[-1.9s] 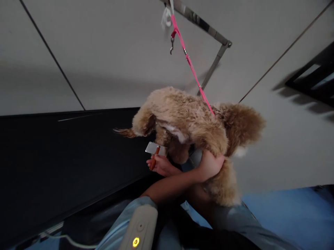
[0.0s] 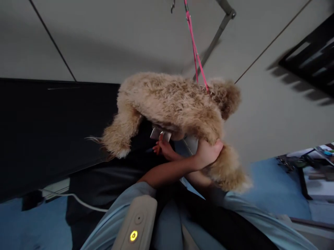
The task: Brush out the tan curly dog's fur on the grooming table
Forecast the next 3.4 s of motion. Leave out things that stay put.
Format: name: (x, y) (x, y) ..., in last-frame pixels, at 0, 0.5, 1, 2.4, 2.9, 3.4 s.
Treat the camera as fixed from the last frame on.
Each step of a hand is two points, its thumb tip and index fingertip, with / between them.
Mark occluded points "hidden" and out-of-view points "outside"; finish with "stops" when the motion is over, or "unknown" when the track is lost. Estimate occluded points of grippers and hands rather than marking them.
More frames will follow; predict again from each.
slicker brush with orange handle: (161, 138) (165, 134) (151, 131) (158, 133) (164, 128) (168, 124)
tan curly dog: (177, 110) (178, 111) (174, 108) (180, 104) (185, 103) (189, 102)
left hand: (219, 142)/(223, 136) (217, 137)/(219, 130) (212, 138)/(213, 131) (217, 127)/(216, 121) unknown
right hand: (159, 140)/(158, 145) (159, 137)/(157, 138) (151, 131)/(150, 136) (161, 126)/(161, 132) unknown

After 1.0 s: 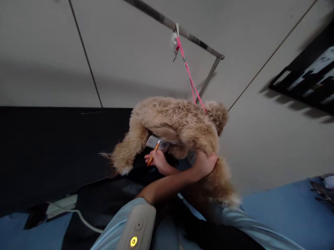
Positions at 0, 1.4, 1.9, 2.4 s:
slicker brush with orange handle: (157, 147) (162, 149) (168, 144) (173, 141)
tan curly dog: (176, 126) (181, 122) (185, 122) (189, 121)
left hand: (213, 155)/(214, 147) (217, 143)/(215, 137) unknown
right hand: (156, 147)/(155, 152) (166, 143)/(164, 149) unknown

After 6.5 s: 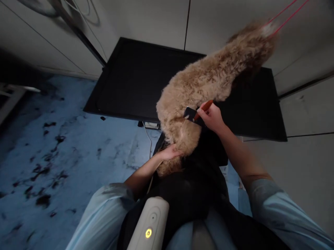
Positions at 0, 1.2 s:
slicker brush with orange handle: (197, 115) (193, 155)
left hand: (185, 152)/(186, 149) (190, 157)/(188, 154)
right hand: (191, 117)/(194, 118) (185, 157)/(188, 155)

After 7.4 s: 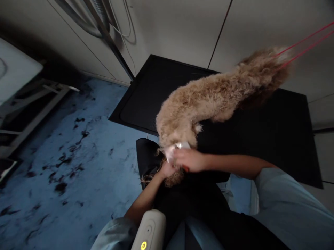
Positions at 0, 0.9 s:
slicker brush with orange handle: (178, 152) (185, 152)
right hand: (180, 165)/(178, 166) (187, 167)/(185, 168)

